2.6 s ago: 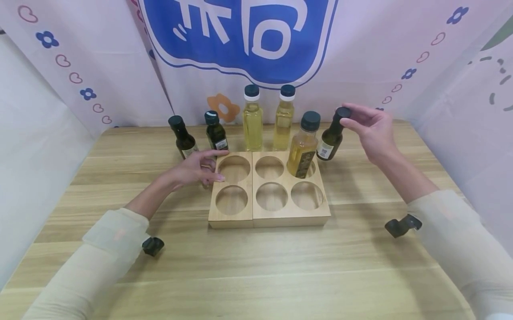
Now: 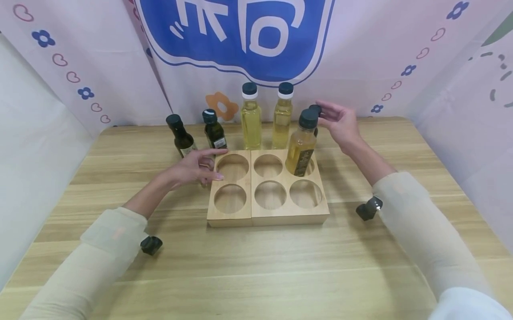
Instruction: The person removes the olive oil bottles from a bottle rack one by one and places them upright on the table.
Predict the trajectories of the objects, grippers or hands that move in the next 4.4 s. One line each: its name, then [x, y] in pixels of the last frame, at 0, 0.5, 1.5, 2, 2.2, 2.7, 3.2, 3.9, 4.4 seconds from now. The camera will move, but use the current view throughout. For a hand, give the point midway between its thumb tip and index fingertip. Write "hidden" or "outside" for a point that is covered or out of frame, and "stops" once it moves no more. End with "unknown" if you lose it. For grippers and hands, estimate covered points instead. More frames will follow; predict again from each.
square golden olive oil bottle with dark label: [301, 146] [301, 146] [301, 145] [302, 145] [302, 145] [302, 145] [304, 143] [315, 134] [328, 127]
right hand: [309, 111] [321, 103] [304, 118] [302, 119] [300, 119] [299, 120] [304, 113] [321, 96] [338, 85]

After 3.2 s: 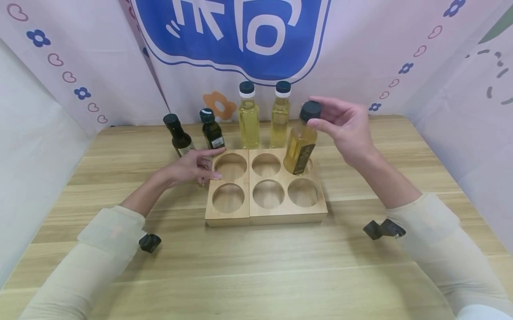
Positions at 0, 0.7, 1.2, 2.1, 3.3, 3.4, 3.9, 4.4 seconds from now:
square golden olive oil bottle with dark label: [301, 141] [313, 132] [326, 126] [344, 120] [340, 126] [339, 126] [336, 124] [336, 122]
right hand: [302, 112] [318, 95] [335, 83] [351, 82] [344, 91] stops

